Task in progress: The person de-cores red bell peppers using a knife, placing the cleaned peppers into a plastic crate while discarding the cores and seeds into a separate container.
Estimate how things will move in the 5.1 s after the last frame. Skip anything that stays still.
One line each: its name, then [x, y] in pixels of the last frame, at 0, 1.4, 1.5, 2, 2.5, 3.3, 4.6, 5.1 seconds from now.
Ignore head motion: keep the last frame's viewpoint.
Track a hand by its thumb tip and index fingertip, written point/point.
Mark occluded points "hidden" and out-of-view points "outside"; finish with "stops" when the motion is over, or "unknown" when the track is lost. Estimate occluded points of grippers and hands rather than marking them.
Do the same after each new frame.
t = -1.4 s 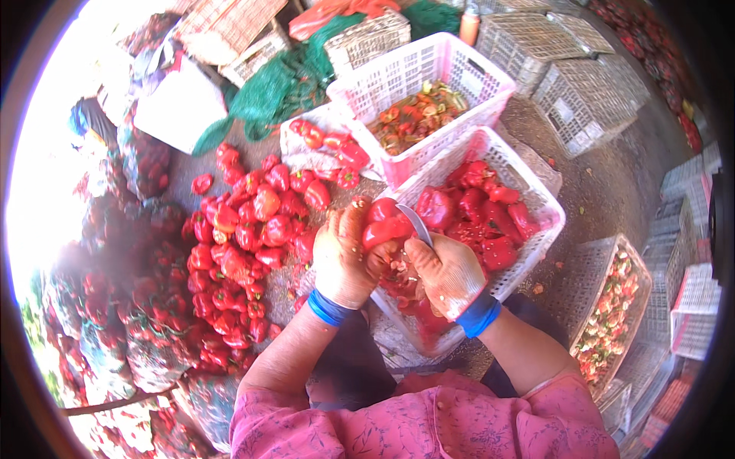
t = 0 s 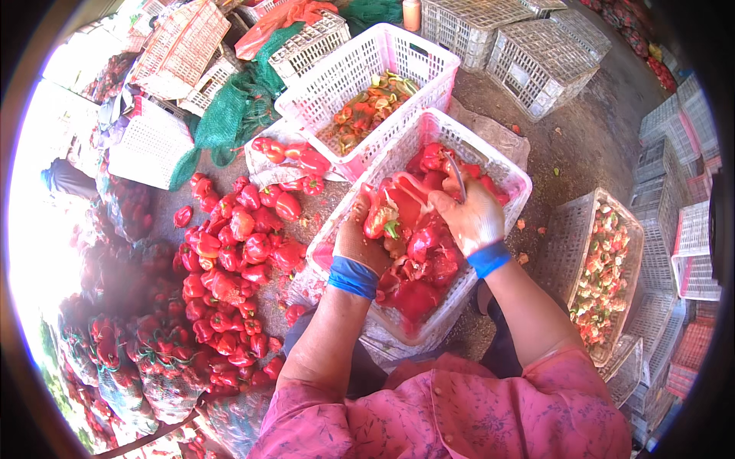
knife with wooden handle: [458, 184] [583, 271] [577, 259] [570, 249] [563, 239] hidden hidden [629, 301]
red bell pepper: [381, 220] [421, 230] [419, 234] [419, 234] [417, 235] [419, 231] hidden hidden
pepper core scraps: hidden [523, 233] [523, 233] [523, 233] [523, 233] [529, 237] [508, 202] [622, 272]
left hand: [361, 190]/[386, 203] [413, 254]/[398, 214] [409, 262]/[392, 218] [411, 264]/[396, 222] [409, 260]/[394, 221] [515, 250]/[514, 243] [520, 213]/[518, 205] [629, 273]/[630, 260]
right hand: [432, 191]/[436, 174] [589, 267]/[598, 252] [578, 262]/[589, 249] [614, 249]/[618, 238] [554, 243]/[555, 234] [528, 242]/[535, 236] [518, 206]/[515, 203] [620, 300]/[626, 289]

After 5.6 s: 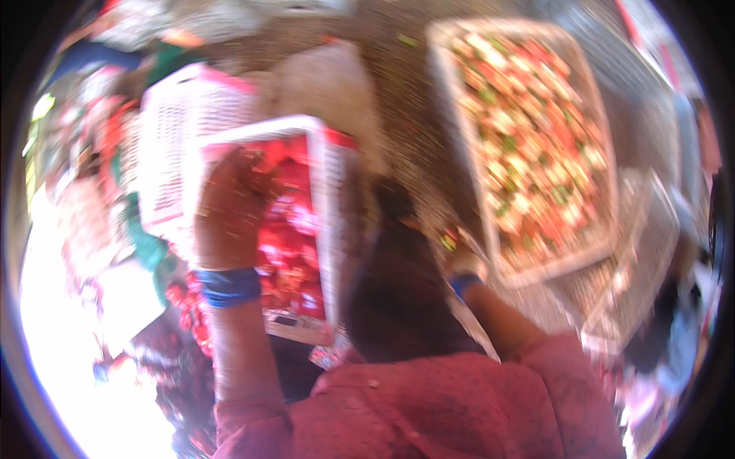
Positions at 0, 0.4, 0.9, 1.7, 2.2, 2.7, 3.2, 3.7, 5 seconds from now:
knife with wooden handle: hidden hidden hidden [561, 95] [316, 265] [236, 277] [179, 312] [260, 314] [253, 285]
red bell pepper: hidden hidden [282, 342] [282, 342] [288, 330] [252, 343] [152, 339] [166, 295] [169, 318]
left hand: [221, 175]/[243, 154] [178, 303]/[179, 298] [250, 372]/[248, 371] [310, 353]/[313, 358] [290, 324]/[295, 326] [256, 342]/[255, 338] [169, 333]/[150, 319] [175, 290]/[162, 280] [178, 317]/[191, 283]
right hand: [447, 255]/[456, 235] [446, 220]/[452, 202] [446, 231]/[451, 211] [517, 47]/[530, 45] [251, 230]/[279, 203] [203, 265]/[227, 255] [177, 329]/[198, 323] [215, 298]/[243, 300] [205, 255]/[223, 264]

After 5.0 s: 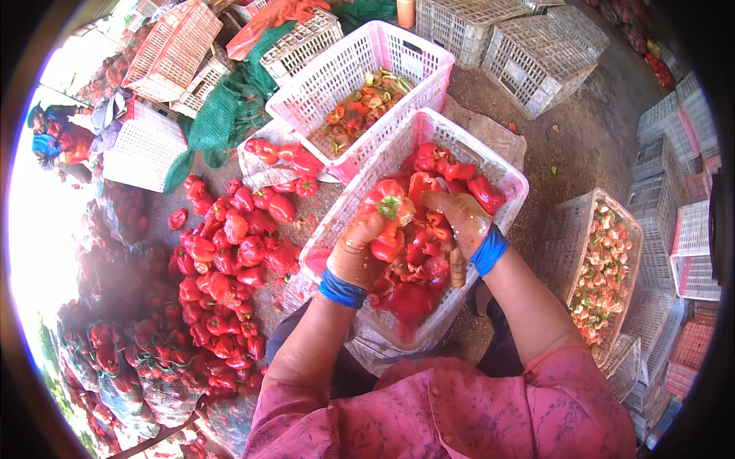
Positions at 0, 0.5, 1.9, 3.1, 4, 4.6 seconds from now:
knife with wooden handle: [456, 255] [465, 183] [452, 225] [475, 257] [619, 229] hidden
red bell pepper: [388, 218] [378, 207] [417, 232] [447, 205] hidden hidden
red-orange bell pepper with green patch: [274, 370] [274, 370] [274, 370] [274, 370] [274, 370] [289, 363]
left hand: [375, 225]/[401, 208] [360, 213]/[382, 194] [400, 248]/[423, 201] [456, 210]/[439, 195] [260, 220]/[246, 202] [280, 360]/[284, 374]
right hand: [430, 199]/[426, 219] [447, 163]/[439, 172] [425, 245]/[416, 236] [458, 182]/[445, 193] [619, 180]/[616, 192] [642, 183]/[647, 198]

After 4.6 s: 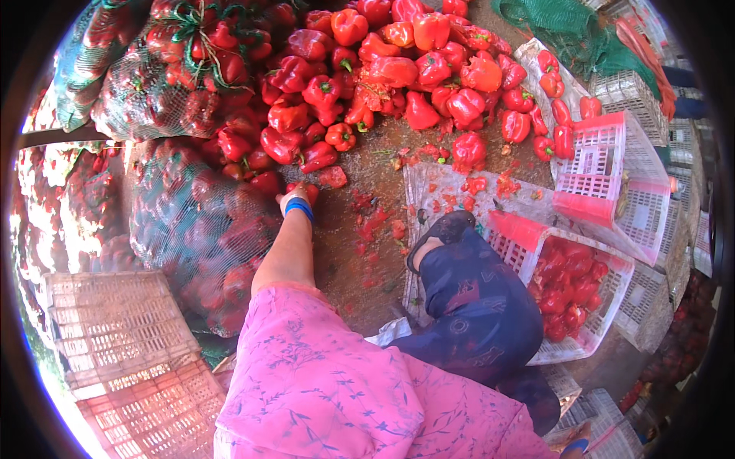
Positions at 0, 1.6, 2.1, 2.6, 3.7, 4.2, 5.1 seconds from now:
knife with wooden handle: hidden hidden [613, 347] [577, 372] [602, 342] [601, 362] [604, 336]
red-orange bell pepper with green patch: [303, 193] [607, 339] [620, 348] [603, 353] [614, 330] [624, 347] [616, 329]
left hand: [300, 181]/[278, 191] [623, 357]/[629, 316] [612, 345]/[625, 307] [599, 347]/[607, 318] [624, 312]/[616, 296] [632, 343]/[630, 304] [601, 337]/[611, 299]
right hand: [587, 417]/[577, 422] [597, 321]/[599, 308] [617, 348]/[619, 322] [602, 351]/[591, 340] [606, 333]/[606, 318] [617, 348]/[618, 334] [603, 330]/[607, 324]

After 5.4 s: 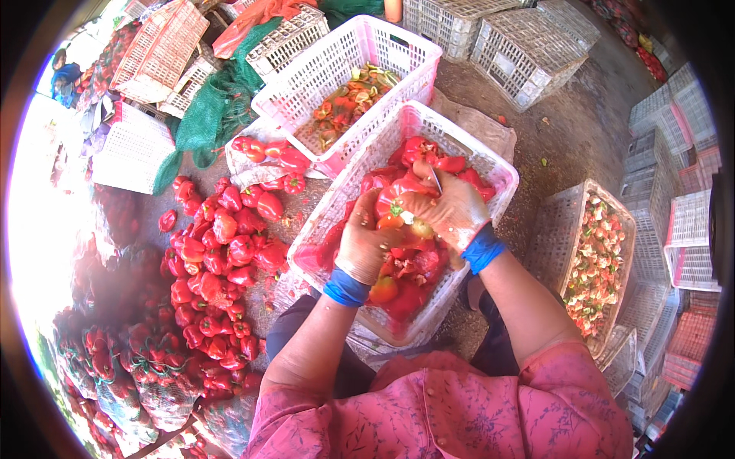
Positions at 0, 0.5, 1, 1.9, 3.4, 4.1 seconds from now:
knife with wooden handle: [439, 189] [444, 253] [409, 211] [451, 199] [630, 332] [627, 342]
red-orange bell pepper with green patch: [402, 211] [407, 227] [387, 219] [422, 216] [645, 305] [641, 306]
left hand: [405, 233]/[387, 188] [402, 242]/[386, 202] [390, 228]/[369, 212] [421, 235]/[410, 198] [637, 299]/[665, 298] [632, 301]/[650, 286]
right hand: [404, 193]/[415, 175] [410, 190]/[405, 203] [380, 222]/[396, 208] [439, 195]/[436, 195] [642, 308]/[650, 296] [655, 316]/[647, 308]

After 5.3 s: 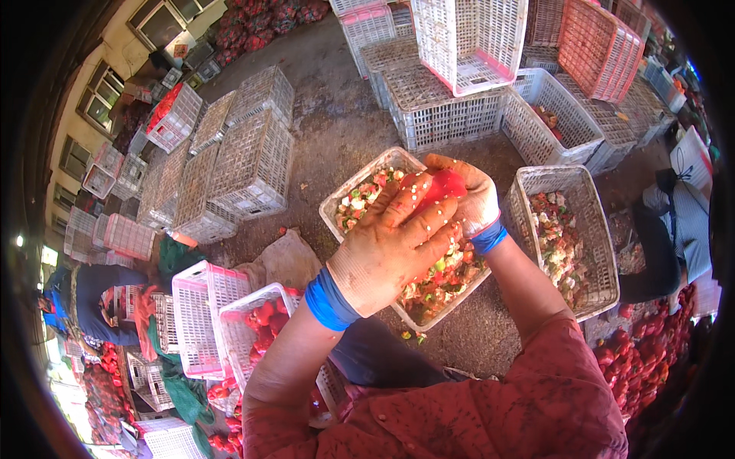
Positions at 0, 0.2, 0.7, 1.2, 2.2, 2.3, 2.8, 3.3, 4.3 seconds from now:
knife with wooden handle: hidden hidden hidden hidden [368, 326] [357, 338] [294, 292] [268, 341] [264, 349]
red-orange bell pepper with green patch: [440, 190] [417, 210] [338, 244] [309, 282] [332, 266] [315, 280] [271, 382] [281, 385] [279, 389]
left hand: [425, 260]/[453, 231] [410, 236]/[422, 184] [314, 270]/[311, 228] [292, 300]/[272, 265] [317, 287]/[302, 274] [297, 302]/[283, 288] [258, 392]/[245, 386] [272, 401]/[264, 388] [301, 418]/[302, 416]
right hand: [437, 187]/[433, 165] [427, 180]/[424, 159] [363, 236]/[368, 219] [307, 293]/[300, 281] [328, 301]/[341, 300] [315, 302]/[325, 304] [270, 263]/[263, 282] [240, 310]/[238, 322] [236, 316]/[236, 325]

